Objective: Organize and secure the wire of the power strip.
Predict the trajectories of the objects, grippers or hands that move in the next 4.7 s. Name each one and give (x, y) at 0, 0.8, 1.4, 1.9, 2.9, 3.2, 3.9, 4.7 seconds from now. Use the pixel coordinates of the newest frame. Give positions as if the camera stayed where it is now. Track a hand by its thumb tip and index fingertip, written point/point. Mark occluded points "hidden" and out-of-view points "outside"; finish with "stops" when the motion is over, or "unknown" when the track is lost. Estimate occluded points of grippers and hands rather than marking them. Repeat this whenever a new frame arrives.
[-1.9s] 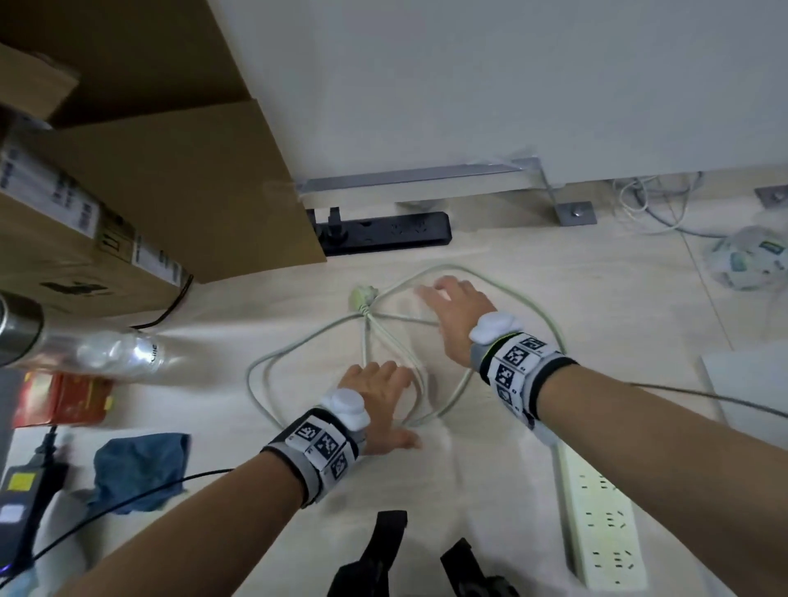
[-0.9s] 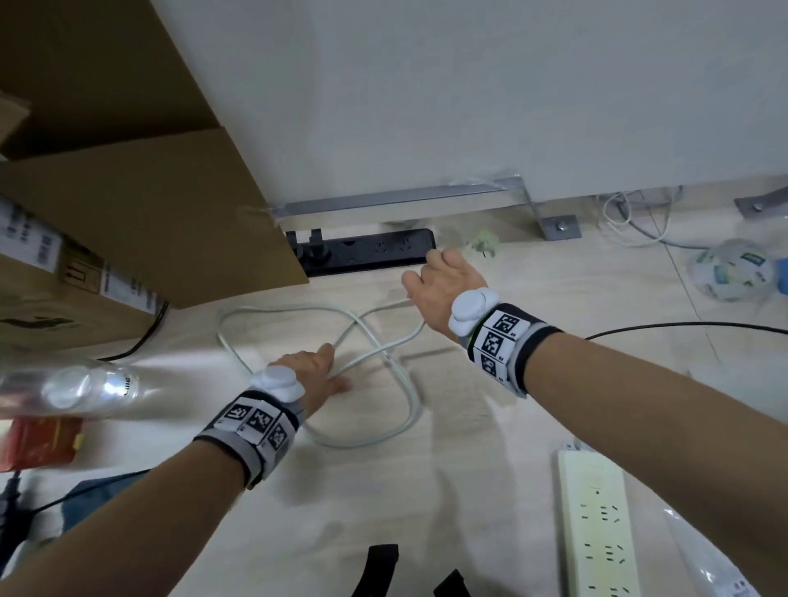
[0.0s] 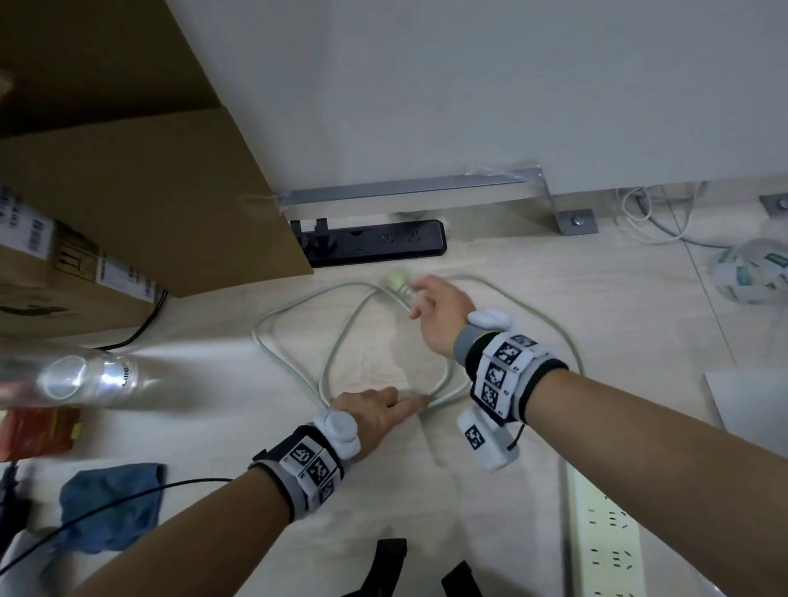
pale green power strip cord with plug: (376, 326) (368, 322) (368, 307) (367, 302) (418, 306) stops
thin white cable tie: hidden hidden hidden hidden hidden (703, 493) (662, 412) (612, 312)
left hand: (386, 416)/(427, 386) (433, 407)/(448, 361) (420, 362)/(426, 343) (425, 357)/(438, 341) (522, 471)/(528, 430) outside/(615, 514) (613, 535)/(622, 465) (582, 339)/(585, 357)
right hand: (428, 301)/(413, 280) (433, 295)/(418, 279) (438, 277)/(410, 260) (410, 267)/(378, 254) (601, 410)/(595, 387) (717, 514)/(705, 494) (739, 496)/(728, 482) (632, 284)/(614, 283)

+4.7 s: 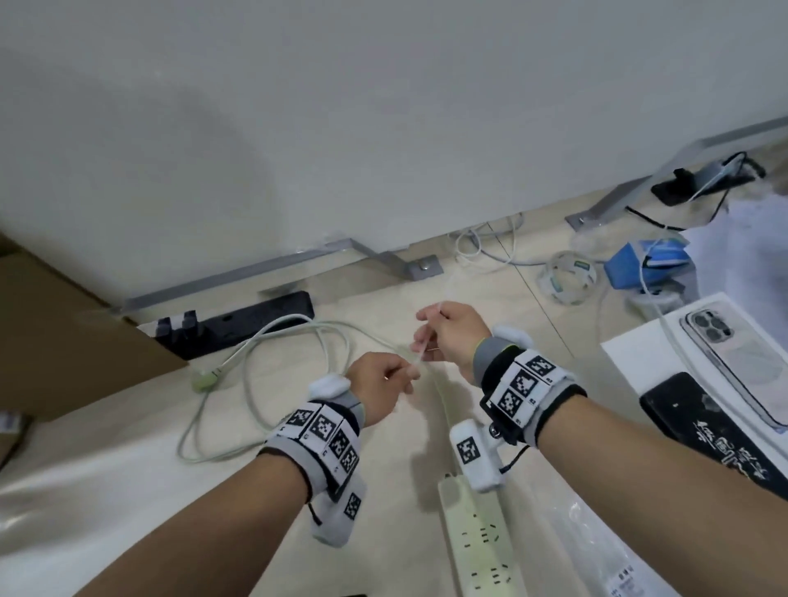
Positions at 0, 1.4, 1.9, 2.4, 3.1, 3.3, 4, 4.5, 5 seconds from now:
pale green power strip cord with plug: (289, 363) (377, 293) (386, 290) (388, 288) (340, 384) (340, 382) (340, 383) (337, 388) (365, 360)
thin white cable tie: (427, 338) hidden hidden (417, 257) (409, 273) (410, 273) (410, 269) (409, 267) (398, 265)
left hand: (411, 367)/(415, 383) (365, 299)/(366, 296) (384, 284)/(376, 286) (389, 276)/(385, 284) (405, 288)/(402, 292) (409, 287)/(403, 291) (408, 287)/(404, 293) (403, 277)/(398, 290) (393, 267)/(388, 284)
right hand: (435, 312)/(422, 314) (450, 280)/(448, 285) (420, 255)/(413, 258) (419, 253)/(417, 263) (409, 287)/(409, 292) (407, 286)/(408, 292) (405, 282)/(404, 286) (414, 293)/(414, 288) (402, 296)/(398, 295)

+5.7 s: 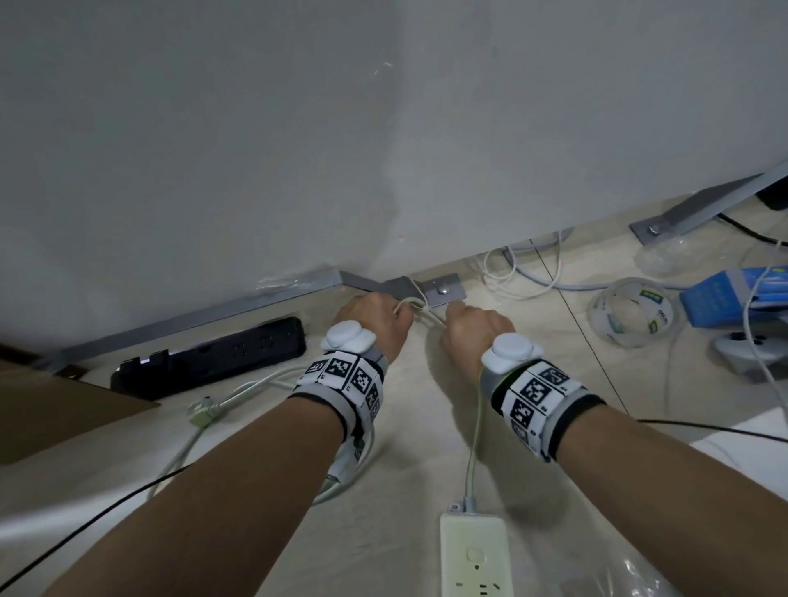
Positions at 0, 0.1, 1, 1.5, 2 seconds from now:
pale green power strip cord with plug: (404, 303) (405, 303) (402, 303) (401, 309) (312, 420)
left hand: (403, 304)/(387, 331) (405, 303)/(388, 332) (408, 300)/(390, 332) (411, 315)/(404, 320) (450, 579)/(429, 516)
right hand: (465, 326)/(461, 330) (449, 354)/(446, 351) (432, 304)/(430, 299) (429, 330)/(435, 290) (447, 445)/(464, 409)

